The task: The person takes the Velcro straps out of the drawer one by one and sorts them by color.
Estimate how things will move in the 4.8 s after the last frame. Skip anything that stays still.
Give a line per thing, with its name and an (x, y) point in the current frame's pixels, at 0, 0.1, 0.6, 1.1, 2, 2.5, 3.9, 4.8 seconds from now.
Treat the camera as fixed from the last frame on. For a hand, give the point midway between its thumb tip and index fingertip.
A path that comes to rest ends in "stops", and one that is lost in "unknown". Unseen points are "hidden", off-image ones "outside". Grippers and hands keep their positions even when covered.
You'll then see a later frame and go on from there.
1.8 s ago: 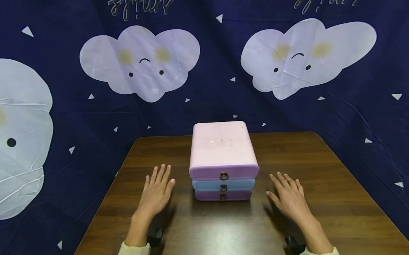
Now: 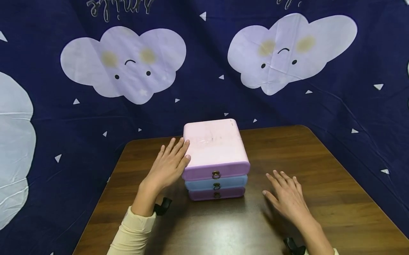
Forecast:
right hand: (266, 184) (266, 184) (260, 182) (233, 183) (218, 180) (216, 181) (210, 179) (209, 179)

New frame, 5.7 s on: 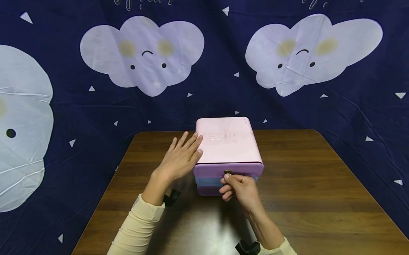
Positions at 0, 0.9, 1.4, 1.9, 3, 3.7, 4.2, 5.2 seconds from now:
purple top drawer: (228, 171) (228, 172) (228, 175) (229, 177) (230, 181) (230, 184) (230, 186) (231, 190)
right hand: (224, 179) (224, 182) (224, 187) (224, 191) (225, 198) (225, 204) (226, 207) (227, 216)

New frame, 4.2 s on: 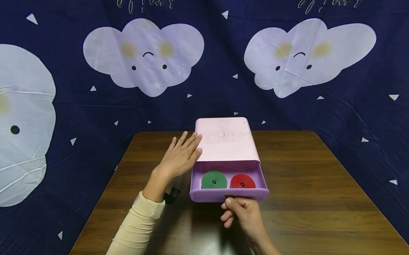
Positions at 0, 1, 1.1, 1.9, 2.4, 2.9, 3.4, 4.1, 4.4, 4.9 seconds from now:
right hand: (225, 204) (226, 214) (226, 215) (227, 216) (233, 215) (245, 218) (255, 212) (262, 188) (258, 186) (252, 186)

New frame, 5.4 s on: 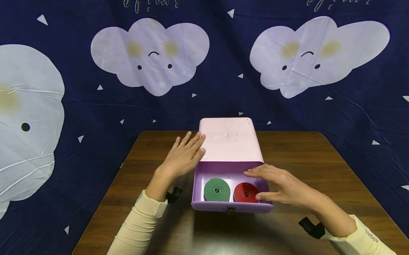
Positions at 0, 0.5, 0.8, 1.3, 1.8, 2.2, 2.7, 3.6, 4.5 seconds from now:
red Velcro strap roll: (246, 193) (246, 193) (246, 193) (246, 193) (247, 194) (246, 194) (247, 193) (252, 184) (271, 163)
right hand: (252, 188) (250, 191) (248, 193) (247, 195) (244, 195) (245, 195) (245, 194) (252, 185) (272, 165)

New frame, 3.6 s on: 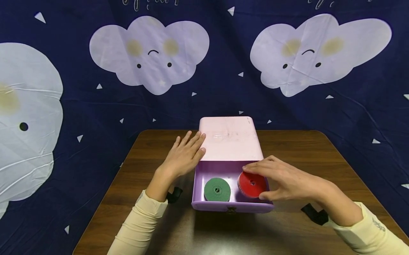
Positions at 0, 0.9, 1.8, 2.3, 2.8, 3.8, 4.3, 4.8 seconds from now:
red Velcro strap roll: (252, 183) (272, 163) (282, 155) (282, 154) (279, 155) (275, 159) (274, 163) (273, 167)
right hand: (252, 184) (273, 165) (285, 158) (285, 155) (281, 155) (278, 160) (275, 163) (274, 167)

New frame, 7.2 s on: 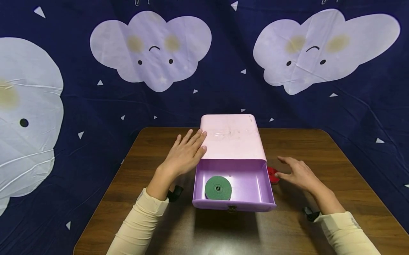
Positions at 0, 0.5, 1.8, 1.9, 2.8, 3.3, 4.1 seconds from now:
right hand: (278, 166) (282, 156) (241, 165) (238, 166) (223, 176) (219, 186) (215, 192)

